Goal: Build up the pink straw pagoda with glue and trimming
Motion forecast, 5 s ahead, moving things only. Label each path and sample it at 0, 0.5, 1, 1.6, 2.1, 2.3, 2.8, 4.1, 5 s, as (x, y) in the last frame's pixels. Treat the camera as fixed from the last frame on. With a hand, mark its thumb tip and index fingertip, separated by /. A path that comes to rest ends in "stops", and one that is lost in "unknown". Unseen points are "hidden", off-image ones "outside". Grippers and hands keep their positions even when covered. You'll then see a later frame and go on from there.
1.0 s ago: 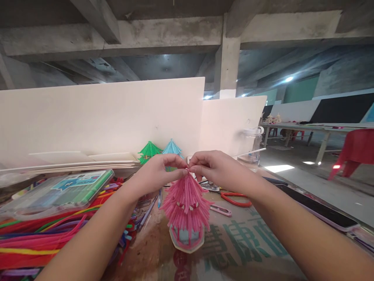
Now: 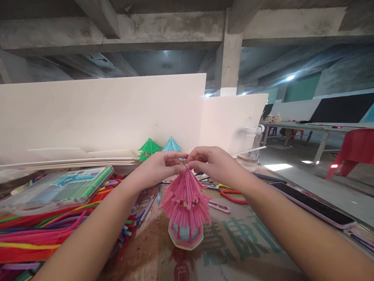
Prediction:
left hand: (190, 168)/(191, 162) (191, 168)/(184, 171) (188, 169)/(185, 171) (191, 170)/(186, 169) (181, 165)/(175, 162) (179, 158)/(173, 161) (181, 167)/(180, 164) (183, 155)/(184, 157) (196, 169)/(194, 171)
right hand: (189, 165)/(188, 167) (189, 168)/(187, 171) (189, 168)/(189, 171) (188, 169)/(189, 169) (193, 161)/(193, 161) (192, 157)/(193, 160) (179, 178)/(165, 170) (198, 165)/(186, 165) (200, 165)/(198, 167)

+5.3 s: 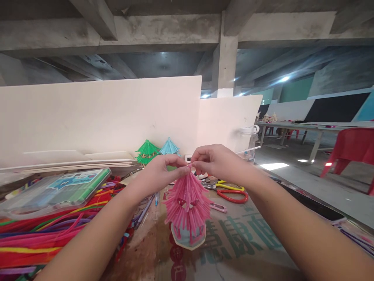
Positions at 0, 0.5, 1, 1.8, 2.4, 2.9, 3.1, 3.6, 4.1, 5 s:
left hand: (190, 169)/(189, 173) (186, 163)/(187, 166) (180, 158)/(185, 155) (191, 170)/(184, 173) (189, 169)/(189, 174) (187, 166)/(186, 170) (186, 165)/(184, 169) (188, 167)/(185, 171) (188, 168)/(188, 167) (184, 167)/(177, 172)
right hand: (195, 166)/(194, 169) (193, 166)/(192, 169) (191, 167)/(193, 169) (188, 165)/(192, 171) (191, 168)/(194, 171) (188, 166)/(190, 169) (189, 165)/(189, 168) (186, 165)/(186, 168) (189, 166)/(187, 168) (186, 168)/(187, 171)

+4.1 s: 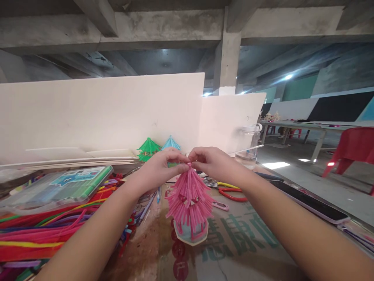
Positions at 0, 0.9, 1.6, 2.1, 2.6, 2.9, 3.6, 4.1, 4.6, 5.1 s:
pink straw pagoda: (190, 204) (190, 205) (190, 205) (188, 206) (188, 213) (193, 209) (190, 205) stops
left hand: (191, 165)/(190, 165) (186, 164)/(179, 170) (186, 166)/(187, 167) (190, 167)/(195, 164) (192, 171)/(194, 174) (193, 168)/(191, 172) (189, 167)/(187, 173) (191, 168)/(192, 171) stops
right hand: (191, 164)/(190, 165) (188, 166)/(190, 169) (189, 165)/(189, 168) (192, 165)/(187, 166) (186, 177)/(191, 175) (195, 178)/(196, 175) (194, 166)/(188, 171) (199, 164)/(193, 173) (202, 164)/(199, 170) (200, 163)/(200, 169)

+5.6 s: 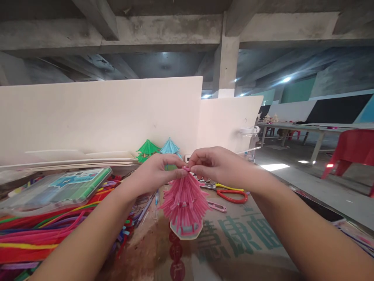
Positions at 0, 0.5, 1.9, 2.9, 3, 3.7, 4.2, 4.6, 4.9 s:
pink straw pagoda: (185, 203) (185, 206) (176, 205) (176, 204) (176, 206) (182, 209) (178, 196) (178, 200) (178, 200)
scissors with yellow and orange handles: (227, 192) (227, 192) (225, 192) (201, 167) (203, 171) (205, 172) (212, 169) (213, 194) (212, 194)
left hand: (189, 171)/(190, 174) (186, 162)/(187, 167) (177, 172)/(182, 172) (176, 162)/(181, 158) (179, 166)/(184, 162) (184, 166)/(185, 166) (182, 165)/(184, 167) (178, 167)/(181, 168) (178, 165)/(182, 165)
right hand: (191, 170)/(191, 174) (191, 167)/(193, 168) (226, 192)/(211, 183) (195, 173)/(194, 162) (196, 177)/(196, 165) (196, 180)/(199, 168) (201, 173)/(205, 172) (211, 193)/(201, 184) (210, 194)/(201, 184)

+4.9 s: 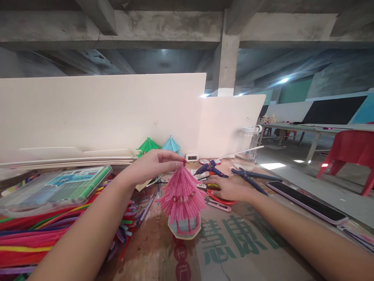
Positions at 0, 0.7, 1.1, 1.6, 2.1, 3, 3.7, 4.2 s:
left hand: (183, 164)/(186, 163) (185, 164)/(186, 168) (185, 165)/(185, 162) (184, 166)/(183, 169) (188, 167)/(188, 162) (183, 165)/(183, 168) (179, 159)/(179, 160) (189, 183)/(180, 158)

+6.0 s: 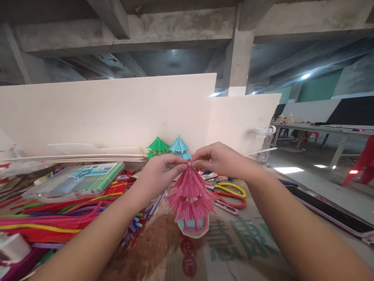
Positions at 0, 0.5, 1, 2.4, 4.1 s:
left hand: (189, 164)/(190, 167) (186, 168)/(187, 171) (190, 167)/(191, 167) (175, 161)/(171, 172) (199, 162)/(196, 167)
right hand: (190, 165)/(191, 170) (191, 169)/(189, 174) (194, 168)/(190, 171) (192, 161)/(191, 166) (218, 205)/(213, 203)

